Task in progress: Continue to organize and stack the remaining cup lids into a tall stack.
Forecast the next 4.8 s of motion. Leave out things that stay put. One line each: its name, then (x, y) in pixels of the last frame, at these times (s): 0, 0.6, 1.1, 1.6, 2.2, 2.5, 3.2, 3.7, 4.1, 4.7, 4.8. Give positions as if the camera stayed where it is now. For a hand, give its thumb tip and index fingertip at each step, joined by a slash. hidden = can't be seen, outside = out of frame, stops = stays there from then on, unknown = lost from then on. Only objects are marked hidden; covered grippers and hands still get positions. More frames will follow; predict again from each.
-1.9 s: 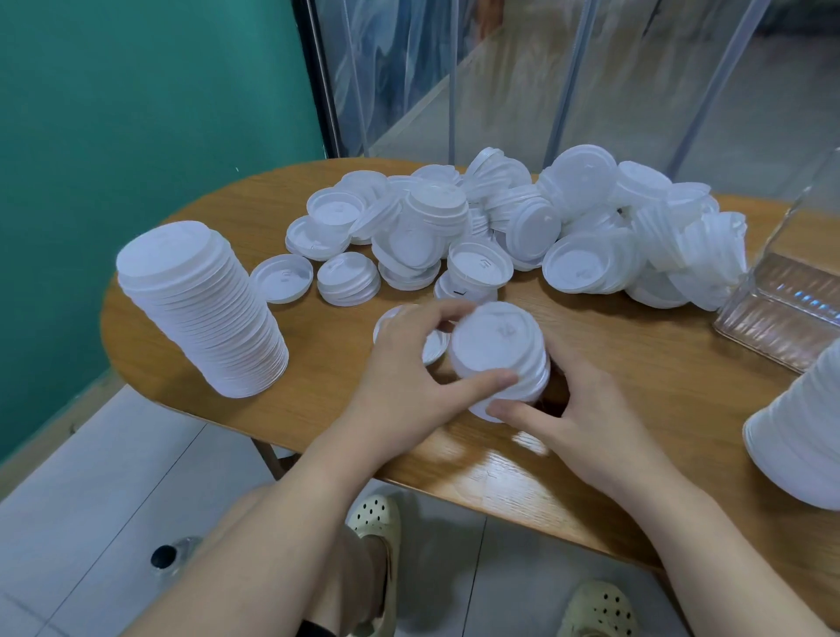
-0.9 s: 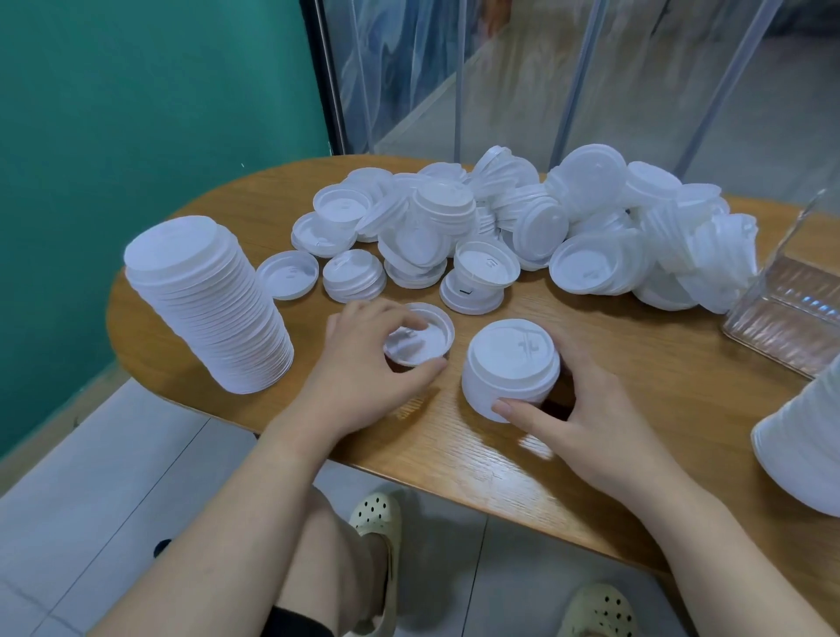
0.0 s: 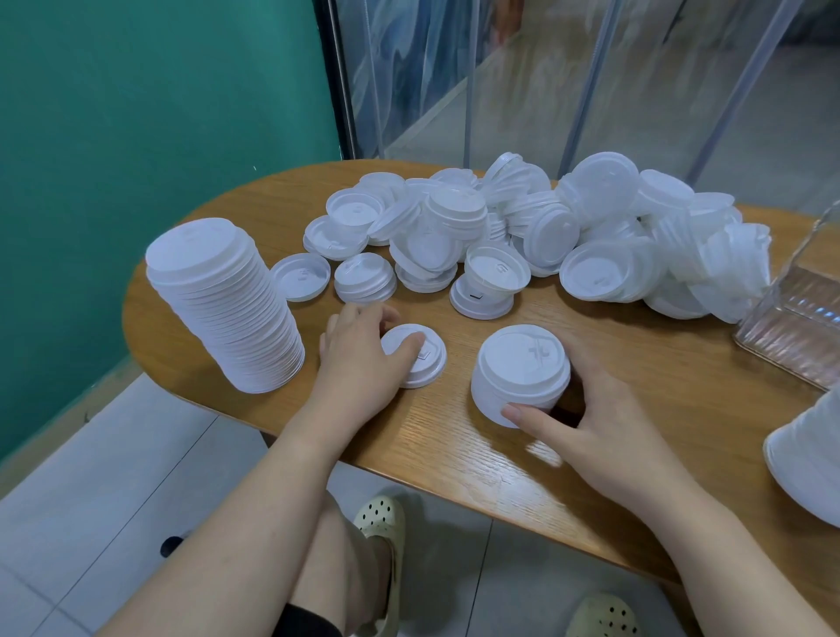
white plastic cup lid: (412, 355) (445, 325) (529, 352) (526, 354) (565, 344) (565, 344) (565, 344) (565, 344) (565, 344) hidden hidden
white plastic cup lid: (497, 267) (497, 267) (497, 267) (497, 267) (492, 270) (459, 287) (435, 283) (448, 300) (521, 302) (569, 338) (566, 343)
small bunch of white cup lids: (480, 298) (480, 298) (480, 298) (480, 298) (488, 304) (463, 322) stops
left hand: (418, 332)/(403, 322) (471, 336)/(422, 283) (553, 374)/(521, 310) (529, 349)/(515, 305) (483, 302)/(488, 298) (472, 314)/(470, 312) (423, 281)/(409, 245) (469, 317)/(429, 277) (536, 325)/(503, 277) (582, 364)/(559, 306) (580, 367)/(563, 308)
right hand: (505, 415)/(525, 333) (503, 413)/(523, 334) (506, 410)/(520, 350) (505, 410)/(531, 322) (537, 401)/(571, 324) (536, 406)/(575, 325) (569, 357)/(577, 316) (559, 377)/(571, 317) (554, 390)/(573, 315) (546, 393)/(572, 319) (545, 397)/(588, 309)

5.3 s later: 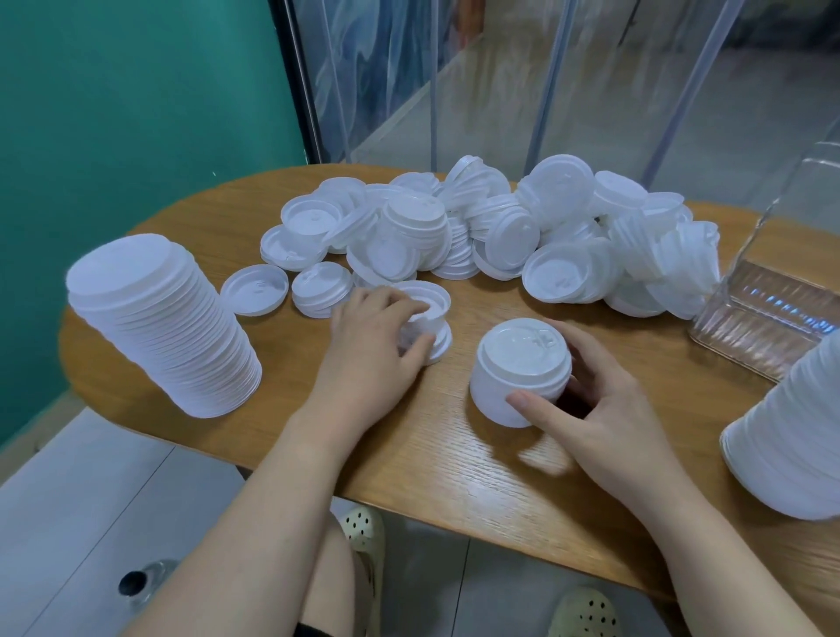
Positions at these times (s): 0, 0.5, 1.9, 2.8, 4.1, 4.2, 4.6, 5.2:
white plastic cup lid: (416, 302) (420, 298) (408, 323) (521, 340) (524, 345) (524, 345) hidden hidden
small bunch of white cup lids: (420, 338) (420, 338) (420, 338) (420, 338) (426, 315) (438, 313) (522, 345) (528, 345)
left hand: (430, 329)/(427, 309) (419, 315)/(418, 312) (425, 314)/(388, 291) (539, 366)/(501, 312) (449, 325)/(406, 286) (456, 319)/(417, 286) (541, 367)/(503, 304) (543, 367)/(521, 311)
right hand: (514, 409)/(533, 321) (513, 410)/(531, 324) (512, 406)/(530, 323) (507, 403)/(529, 323) (515, 401)/(540, 319) (513, 396)/(541, 317) (509, 391)/(529, 323) (515, 401)/(528, 328)

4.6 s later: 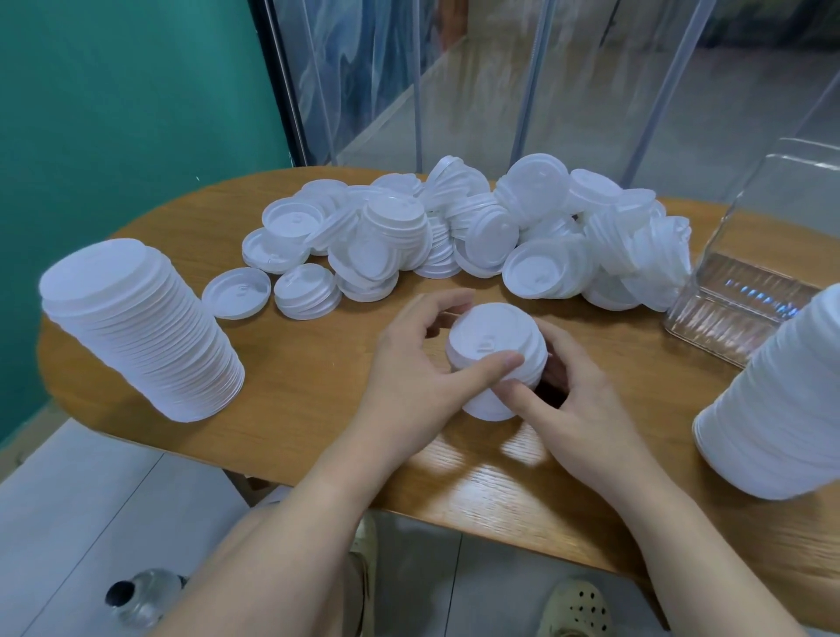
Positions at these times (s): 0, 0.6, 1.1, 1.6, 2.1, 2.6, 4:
small bunch of white cup lids: (495, 339) (502, 339) (500, 343) (491, 321) (491, 321) (491, 321) hidden
small bunch of white cup lids: (395, 210) (395, 210) (395, 210) (395, 205) (388, 199) (446, 270) (480, 305)
left hand: (516, 360)/(480, 300) (519, 360)/(498, 307) (516, 355)/(492, 289) (419, 220)/(362, 165) (421, 212)/(373, 189) (461, 309)/(430, 247) (421, 232)/(386, 185)
right hand: (487, 385)/(506, 318) (493, 395)/(505, 323) (490, 399)/(507, 323) (485, 389)/(503, 305) (469, 380)/(498, 308) (462, 365)/(488, 291) (463, 369)/(486, 295)

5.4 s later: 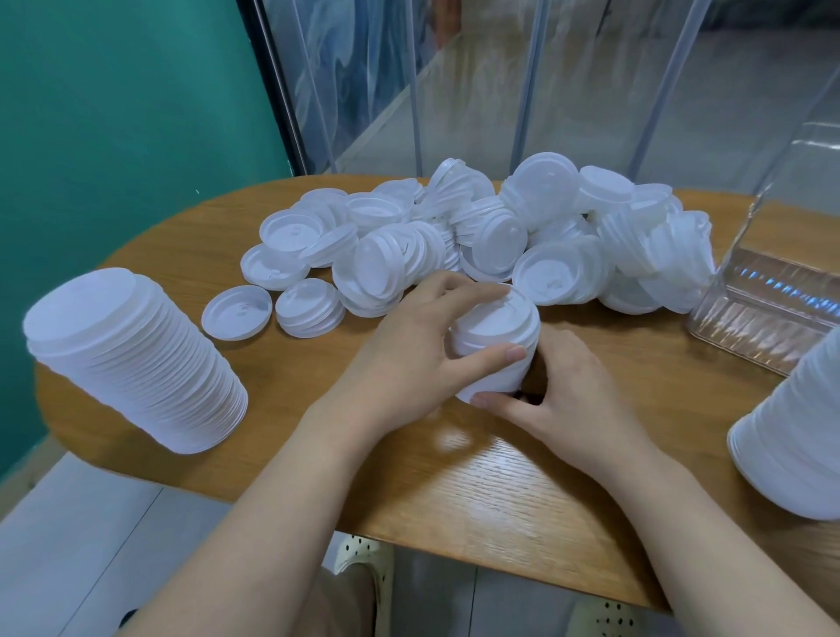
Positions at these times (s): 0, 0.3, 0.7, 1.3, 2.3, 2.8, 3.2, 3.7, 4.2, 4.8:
small bunch of white cup lids: (378, 264) (378, 264) (378, 264) (376, 266) (493, 300) (496, 308) (499, 314) (496, 310) stops
left hand: (519, 353)/(510, 293) (519, 350)/(512, 292) (516, 355)/(498, 286) (405, 292)/(359, 239) (510, 344)/(480, 256) (513, 342)/(494, 269) (516, 358)/(496, 276) (518, 344)/(495, 273) (406, 281)/(349, 225) (404, 271)/(358, 233)
right hand: (478, 401)/(495, 336) (477, 399)/(493, 339) (478, 399)/(497, 341) (479, 400)/(502, 341) (482, 397)/(499, 348) (481, 397)/(497, 339) (482, 399)/(496, 336) (491, 383)/(533, 282) (497, 349)/(522, 268) (482, 355)/(507, 285)

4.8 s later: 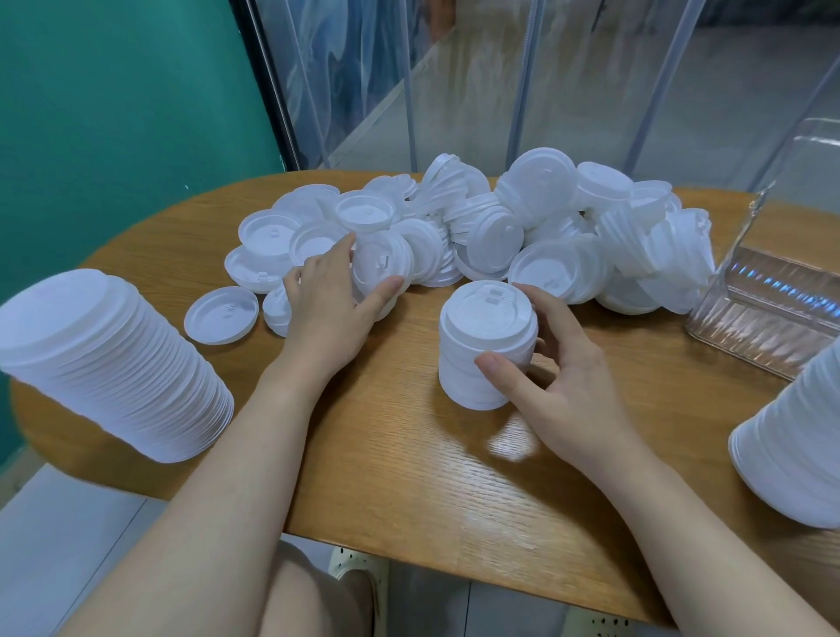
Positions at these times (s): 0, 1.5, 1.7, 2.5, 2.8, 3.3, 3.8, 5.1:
small bunch of white cup lids: (381, 263) (492, 313) (492, 313) (490, 311) (490, 311) (490, 311) hidden hidden
white plastic cup lid: hidden (373, 274) (373, 274) (367, 268) (376, 267) (406, 263) (482, 297) (489, 306)
left hand: (396, 270)/(349, 230) (501, 342)/(482, 274) (478, 315)/(471, 282) (400, 273)/(347, 228) (403, 263)/(373, 208) (440, 295)/(366, 250) (490, 336)/(457, 265) (389, 321)/(373, 305)

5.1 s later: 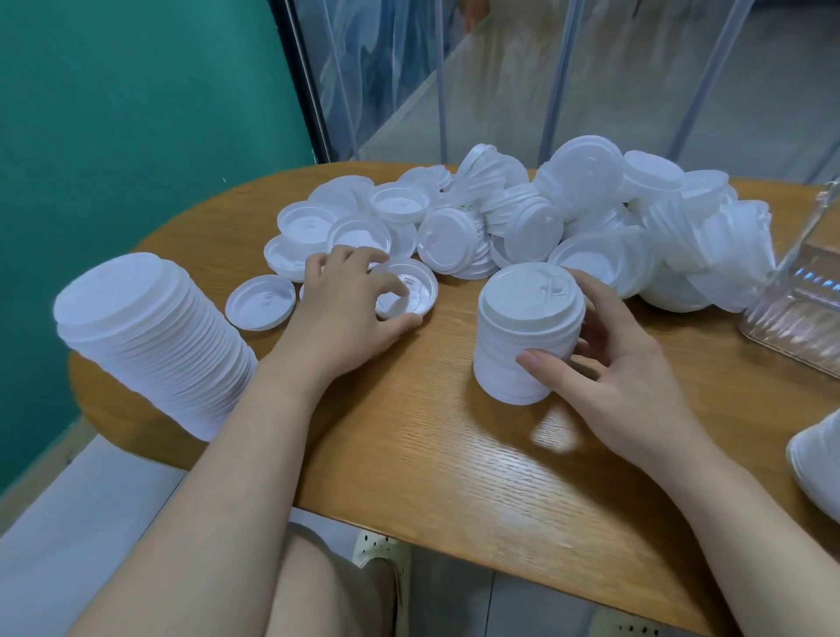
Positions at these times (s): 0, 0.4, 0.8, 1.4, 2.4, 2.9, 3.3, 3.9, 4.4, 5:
white plastic cup lid: (403, 288) (399, 293) (400, 299) (388, 287) (404, 286) (444, 256) (523, 282) (536, 290) stops
white plastic cup lid: hidden hidden hidden (415, 326) (415, 326) (415, 326) (415, 326) (415, 326) (415, 326) (415, 309)
left hand: (424, 311)/(408, 296) (402, 305)/(403, 310) (416, 321)/(397, 316) (386, 281)/(376, 237) (446, 310)/(385, 270) (488, 283)/(427, 224) (553, 326)/(506, 256) (562, 327)/(520, 264) (541, 313)/(512, 262) (432, 317)/(410, 340)

